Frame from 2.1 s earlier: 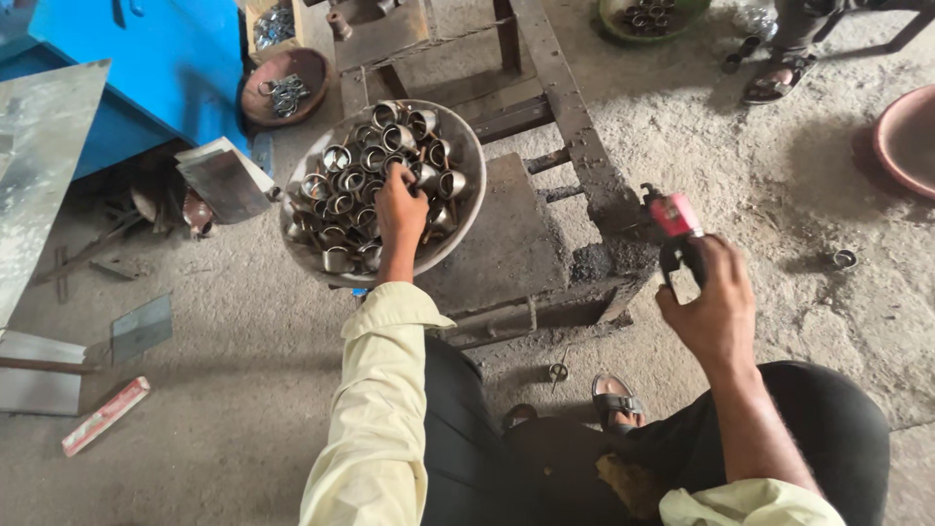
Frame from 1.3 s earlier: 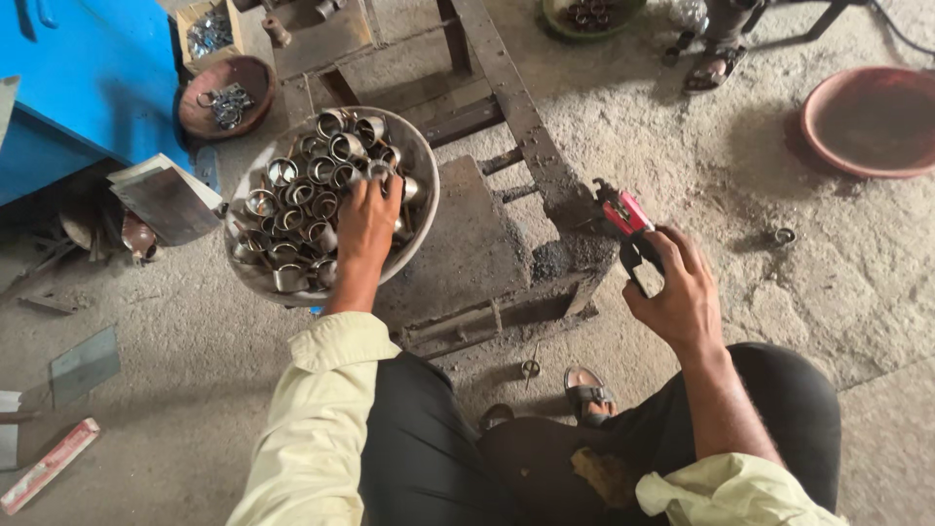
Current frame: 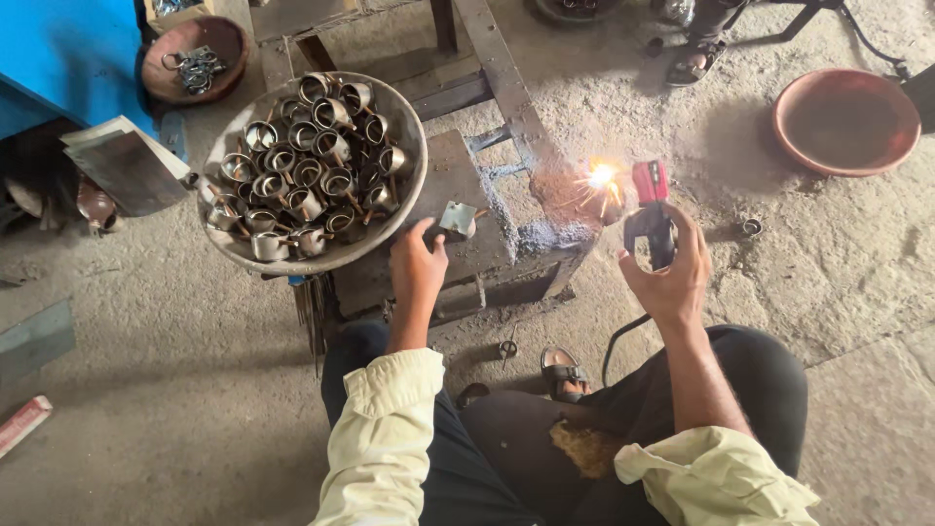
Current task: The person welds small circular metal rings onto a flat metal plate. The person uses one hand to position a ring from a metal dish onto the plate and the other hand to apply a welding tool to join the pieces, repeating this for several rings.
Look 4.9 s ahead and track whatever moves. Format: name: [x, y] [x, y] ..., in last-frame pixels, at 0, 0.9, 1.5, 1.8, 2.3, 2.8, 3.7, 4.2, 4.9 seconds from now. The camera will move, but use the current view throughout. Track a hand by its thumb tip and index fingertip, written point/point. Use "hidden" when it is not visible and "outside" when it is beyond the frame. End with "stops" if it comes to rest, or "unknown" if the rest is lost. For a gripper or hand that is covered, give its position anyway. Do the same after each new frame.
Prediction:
red and black electrode holder: [653, 205] [664, 205] [742, 235] [689, 240] [597, 276] [561, 281] [557, 280] [559, 280] [565, 275]
metal ring with square plate: [459, 219] [464, 214] [471, 219] [495, 222] stops
left hand: [441, 235]/[430, 220] [437, 240]/[431, 221] [490, 231]/[451, 193] [508, 229]/[481, 195] [455, 240]/[453, 229] [458, 242]/[462, 234] stops
right hand: [628, 252]/[669, 203] [638, 248]/[676, 203] [736, 239]/[742, 235] [670, 253]/[709, 238] [560, 312]/[613, 281] [531, 321]/[580, 279] [531, 322]/[576, 277] [528, 320]/[574, 276] [536, 314]/[582, 275]

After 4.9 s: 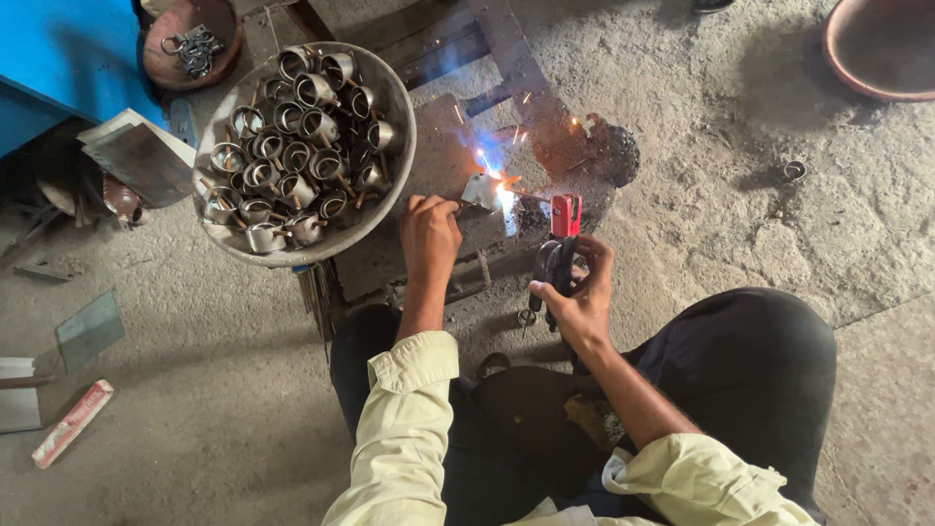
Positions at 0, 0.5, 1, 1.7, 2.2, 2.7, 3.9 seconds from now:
red and black electrode holder: [562, 240] [575, 242] [561, 243] [559, 243] [702, 194] [735, 222] [679, 213]
metal ring with square plate: [481, 191] [478, 192] [483, 192] [479, 192] [480, 198] [453, 189] hidden
left hand: [453, 215]/[457, 208] [451, 215]/[455, 208] [452, 215]/[458, 210] [451, 216]/[457, 212] [453, 224]/[449, 212] [428, 213]/[429, 196] [392, 158]/[377, 134]
right hand: [534, 283]/[580, 238] [539, 281]/[588, 237] [532, 287]/[576, 244] [527, 287]/[572, 243] [712, 212]/[702, 187] [763, 231]/[712, 227] [707, 219]/[665, 215]

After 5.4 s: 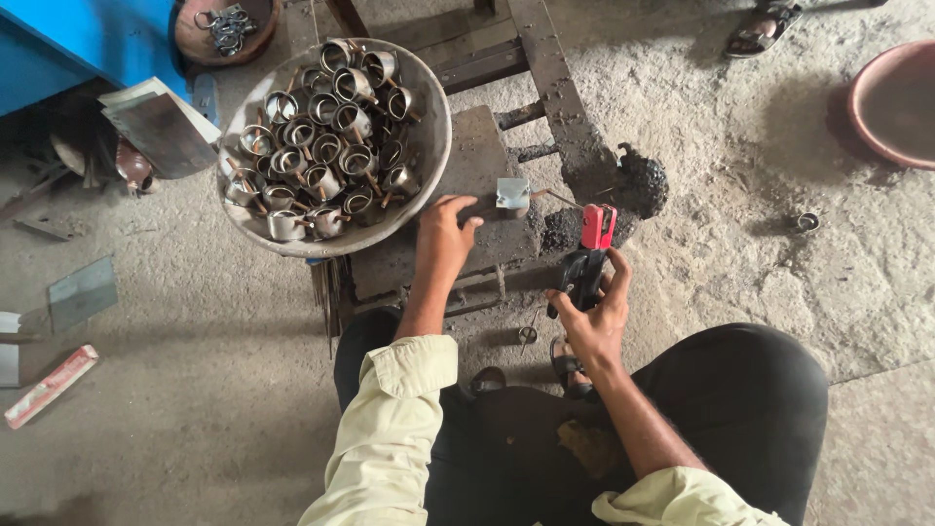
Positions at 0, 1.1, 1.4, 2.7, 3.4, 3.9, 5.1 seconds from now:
red and black electrode holder: [592, 251] [580, 254] [577, 248] [581, 248] [632, 245] [667, 243] [663, 240]
left hand: [479, 219]/[472, 200] [481, 214]/[484, 205] [482, 213]/[485, 203] [480, 214]/[485, 208] [480, 214]/[484, 208] [478, 213]/[482, 201] [408, 203]/[395, 166]
right hand: [556, 292]/[608, 247] [547, 295]/[597, 247] [543, 294]/[578, 251] [545, 292]/[596, 245] [553, 287]/[605, 243] [629, 259]/[676, 240] [626, 258]/[678, 236]

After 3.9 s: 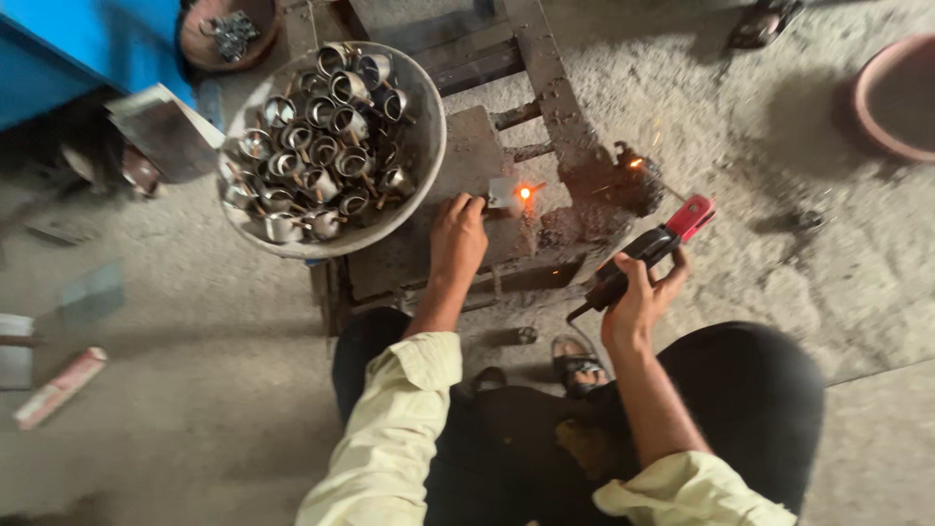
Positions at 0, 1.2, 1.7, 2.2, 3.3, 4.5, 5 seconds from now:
red and black electrode holder: [660, 244] [657, 241] [661, 244] [611, 249] [567, 272] [562, 268] [560, 269]
metal ring with square plate: [504, 194] hidden [725, 186] stops
metal ring with square plate: hidden [406, 186] [439, 177] [508, 218] [503, 216] stops
left hand: [475, 215]/[478, 203] [405, 206]/[392, 170] [422, 202]/[417, 181] [477, 230]/[481, 226] [472, 234]/[472, 228] stops
right hand: [623, 260]/[670, 241] [621, 258]/[671, 237] [627, 262]/[676, 244] [570, 286]/[623, 248] [533, 314]/[583, 266] stops

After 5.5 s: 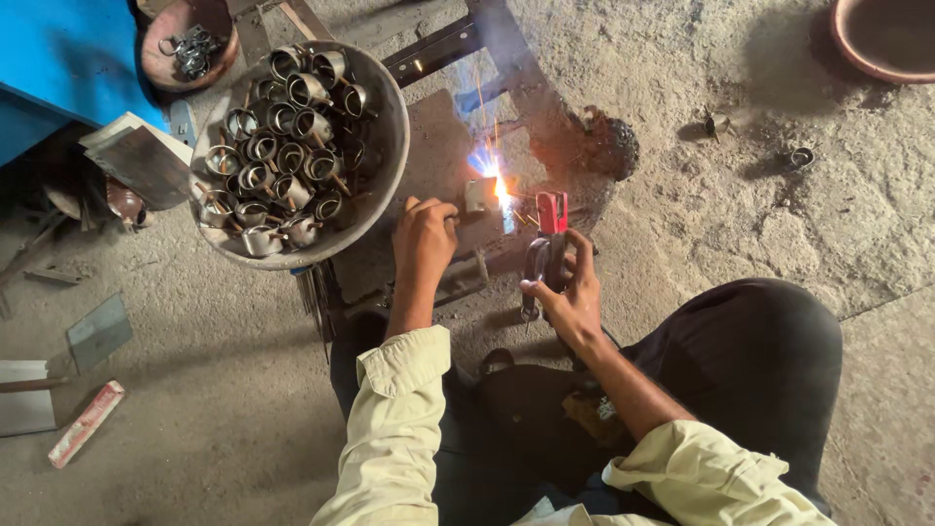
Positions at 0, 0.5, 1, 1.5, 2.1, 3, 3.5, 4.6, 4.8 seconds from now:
red and black electrode holder: [554, 237] [554, 237] [588, 220] [611, 210] [648, 228] [640, 223] [622, 221] [551, 241] [556, 244]
metal ring with square plate: [482, 196] [482, 196] [481, 195] [477, 195] [533, 118] [738, 103] stops
metal ring with square plate: hidden hidden hidden hidden hidden [315, 203] [358, 184] [481, 204] [487, 201]
left hand: [453, 219]/[455, 212] [454, 218]/[456, 212] [455, 218]/[455, 210] [454, 218]/[453, 207] [525, 145]/[518, 133] [319, 217]/[291, 184] [332, 195]/[324, 187] [455, 219]/[456, 208] [446, 212]/[447, 202]
right hand: [528, 286]/[570, 231] [522, 284]/[566, 230] [558, 263]/[604, 214] [574, 249]/[624, 207] [622, 239]/[659, 220] [615, 240]/[654, 217] [596, 244]/[638, 214] [525, 284]/[568, 232] [529, 289]/[572, 236]

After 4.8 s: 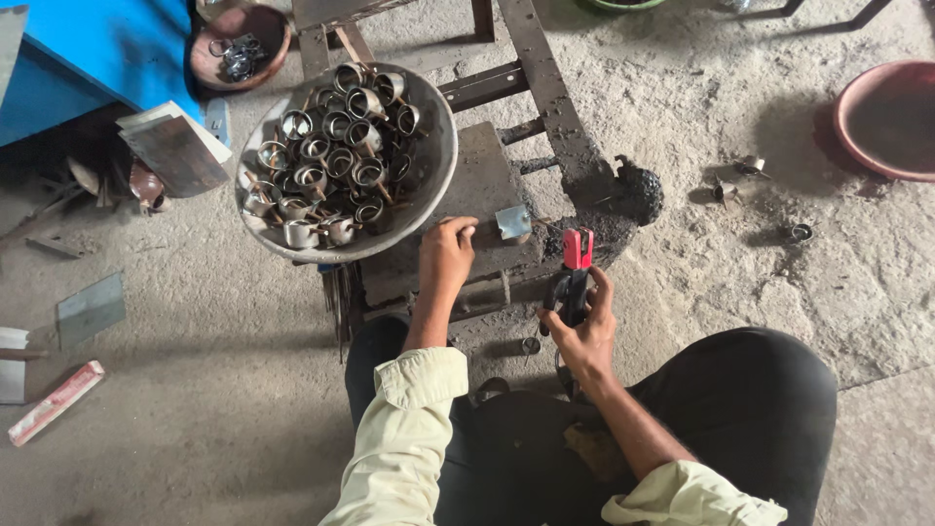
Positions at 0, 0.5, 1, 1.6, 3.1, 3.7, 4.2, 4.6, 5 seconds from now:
right hand: [545, 312]/[591, 267] [537, 313]/[583, 264] [538, 312]/[582, 262] [540, 313]/[581, 261] [532, 311]/[577, 259] stops

